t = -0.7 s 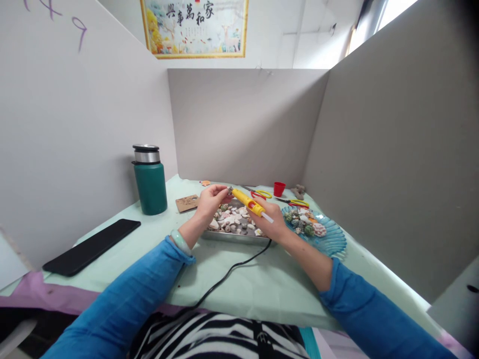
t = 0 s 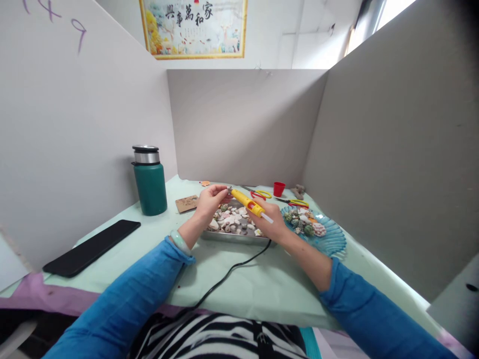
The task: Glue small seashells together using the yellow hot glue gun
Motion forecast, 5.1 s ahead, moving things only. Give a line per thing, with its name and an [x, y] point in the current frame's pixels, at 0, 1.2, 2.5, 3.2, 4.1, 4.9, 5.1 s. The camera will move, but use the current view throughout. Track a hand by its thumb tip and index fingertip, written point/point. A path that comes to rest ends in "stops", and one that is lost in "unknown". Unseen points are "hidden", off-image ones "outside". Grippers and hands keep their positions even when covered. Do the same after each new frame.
yellow hot glue gun: [249, 203] [249, 202] [263, 189] [259, 192] [245, 223] stops
small gray-brown seashell: [228, 189] [229, 188] [241, 202] [242, 202] [238, 196] [244, 201] [245, 201]
left hand: [231, 190]/[229, 189] [231, 189]/[229, 188] [241, 203]/[242, 201] [242, 203]/[242, 203] [238, 196]/[238, 197] [244, 203]/[243, 198] [244, 205]/[243, 201]
right hand: [250, 211]/[249, 208] [251, 210]/[249, 207] [253, 199]/[253, 201] [251, 201]/[250, 201] [249, 203]/[250, 201] stops

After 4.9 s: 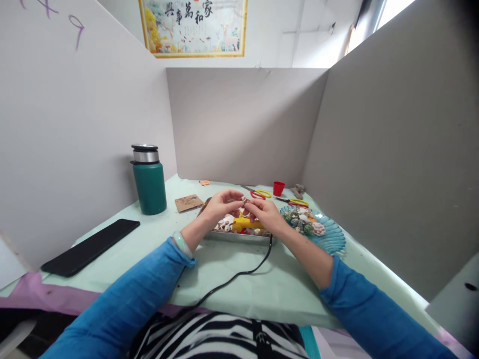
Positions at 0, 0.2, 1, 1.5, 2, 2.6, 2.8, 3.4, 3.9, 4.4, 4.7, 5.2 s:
small gray-brown seashell: [244, 200] [245, 201] [244, 202] [249, 197] [248, 197] [248, 198] [248, 198] [245, 200] [245, 202] [244, 201] [245, 201] [257, 196]
left hand: [244, 203]/[242, 198] [244, 204]/[243, 201] [246, 207]/[242, 203] [234, 192]/[235, 193] [214, 187]/[217, 193] [199, 191]/[196, 195] [205, 190]/[207, 189] [243, 203]/[242, 199] [244, 203]/[243, 202] [243, 203]/[242, 202] stops
right hand: [246, 204]/[245, 213] [245, 203]/[245, 214] [246, 206]/[243, 206] [253, 199]/[250, 201] [252, 201]/[250, 203] [251, 201]/[250, 204] [251, 201]/[249, 204] [248, 204]/[246, 200] [247, 205]/[244, 204] [247, 204]/[246, 202] [247, 205]/[248, 204] [262, 197]/[263, 200]

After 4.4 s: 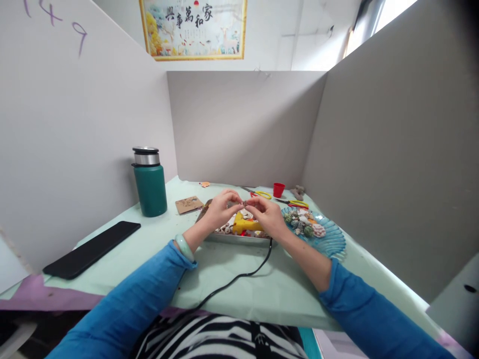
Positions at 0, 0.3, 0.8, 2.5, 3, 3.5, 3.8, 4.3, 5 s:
small gray-brown seashell: [244, 203] [245, 203] [257, 198] hidden [265, 201] [247, 204] [246, 205] [246, 205] [288, 218]
right hand: [247, 207]/[246, 204] [247, 207]/[248, 206] [262, 199]/[262, 202] [291, 224]/[293, 220] [268, 199]/[268, 205] [250, 206]/[248, 206] [251, 207]/[246, 205] [252, 207]/[250, 206] [289, 218]/[291, 217]

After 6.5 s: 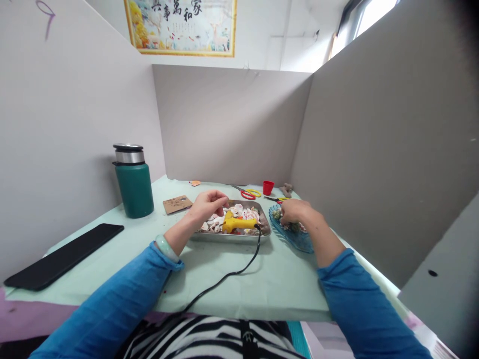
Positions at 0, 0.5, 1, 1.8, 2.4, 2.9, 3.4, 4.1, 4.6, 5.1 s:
yellow hot glue gun: [237, 223] [237, 223] [232, 223] [260, 183] [248, 195] stops
left hand: [229, 199]/[227, 202] [229, 198]/[226, 201] [216, 197]/[214, 194] [205, 215]/[207, 217] [224, 226]/[227, 227] [222, 226]/[224, 227] [220, 215]/[223, 217] [234, 214]/[234, 212] [234, 212]/[233, 211] [231, 208]/[231, 209]
right hand: [285, 224]/[285, 220] [286, 221]/[286, 216] [238, 228]/[241, 221] [249, 195]/[248, 193] [238, 207]/[240, 206] [238, 207]/[241, 207] [238, 208]/[240, 207] [236, 209]/[238, 205] [237, 207]/[240, 204] [238, 205]/[240, 203]

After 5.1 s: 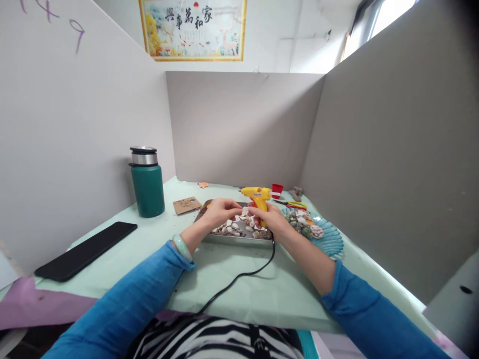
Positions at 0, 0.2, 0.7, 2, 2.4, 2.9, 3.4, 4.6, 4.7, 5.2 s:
yellow hot glue gun: [259, 196] [263, 191] [255, 201] [247, 208] stops
small white seashell: [245, 210] [236, 200] [229, 190] stops
left hand: [242, 210]/[242, 211] [235, 202]/[234, 202] [229, 193]/[227, 193] stops
right hand: [249, 208]/[251, 206] [254, 204]/[253, 201] [251, 211]/[249, 212] [251, 219]/[247, 213] stops

